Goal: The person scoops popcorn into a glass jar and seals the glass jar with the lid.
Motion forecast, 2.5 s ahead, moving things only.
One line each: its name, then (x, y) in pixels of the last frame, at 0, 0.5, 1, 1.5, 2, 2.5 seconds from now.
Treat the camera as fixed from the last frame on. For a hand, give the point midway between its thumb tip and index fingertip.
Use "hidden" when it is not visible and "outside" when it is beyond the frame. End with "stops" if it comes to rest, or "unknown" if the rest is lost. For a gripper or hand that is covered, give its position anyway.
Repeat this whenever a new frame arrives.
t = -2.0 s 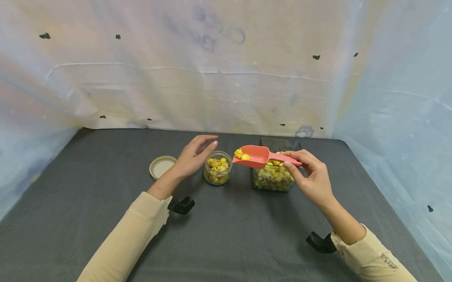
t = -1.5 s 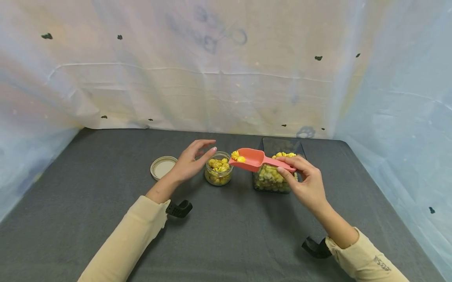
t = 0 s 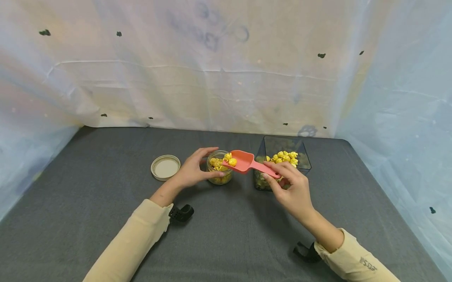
small portion of yellow popcorn: (230, 160) (229, 159) (228, 159) (227, 159) (221, 159) (218, 160)
right hand: (262, 171) (259, 170) (257, 168) (253, 166) (250, 163) (255, 161)

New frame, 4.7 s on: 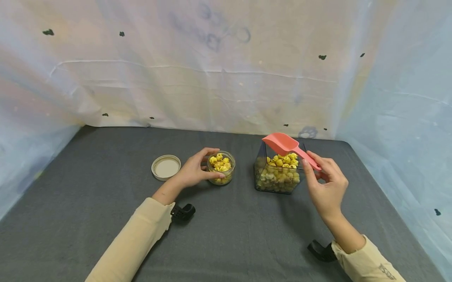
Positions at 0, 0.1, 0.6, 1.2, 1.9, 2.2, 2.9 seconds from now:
pink plastic scoop: (291, 147) (292, 148) (294, 155) (293, 161) (291, 165) stops
right hand: (305, 158) (305, 158) (308, 163) (305, 167) (300, 168) (300, 168) (310, 163)

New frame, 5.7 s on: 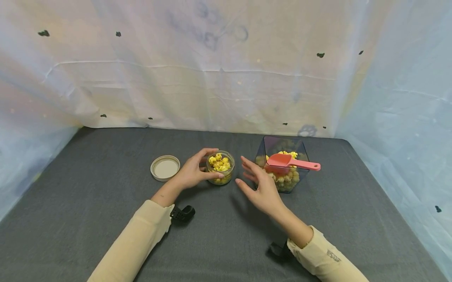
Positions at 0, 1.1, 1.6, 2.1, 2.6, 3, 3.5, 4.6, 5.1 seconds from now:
left hand: (217, 163) (218, 162) (218, 163) (217, 163) (217, 162) (215, 160) (203, 159) (166, 161) (160, 163)
right hand: (235, 170) (229, 167) (226, 165) stops

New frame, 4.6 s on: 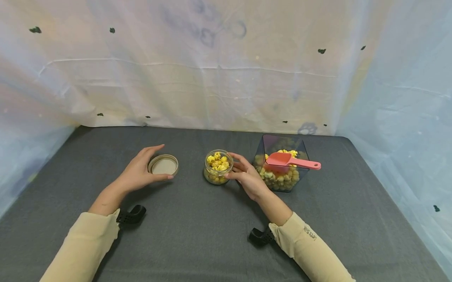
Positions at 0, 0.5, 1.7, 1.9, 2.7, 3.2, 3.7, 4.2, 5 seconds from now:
round beige jar lid: (163, 167) (163, 167) (172, 165) (177, 164) (189, 163) (189, 161) (189, 159) (192, 158) (199, 155)
left hand: (164, 161) (157, 163) (166, 168) (170, 166) (183, 164) (183, 162) (184, 160) (189, 158) (200, 154)

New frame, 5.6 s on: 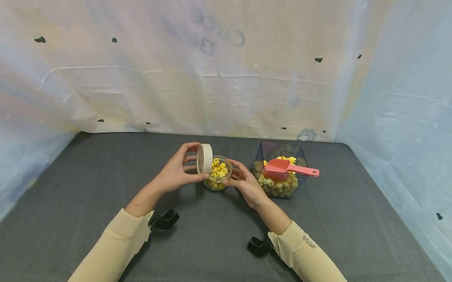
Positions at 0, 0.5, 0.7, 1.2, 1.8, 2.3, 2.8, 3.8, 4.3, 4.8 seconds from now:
round beige jar lid: (205, 159) (212, 160) (213, 161) (216, 163) (217, 164) stops
left hand: (201, 160) (209, 161) (211, 161) (212, 162) (214, 164) (214, 164) (213, 165) (210, 172) stops

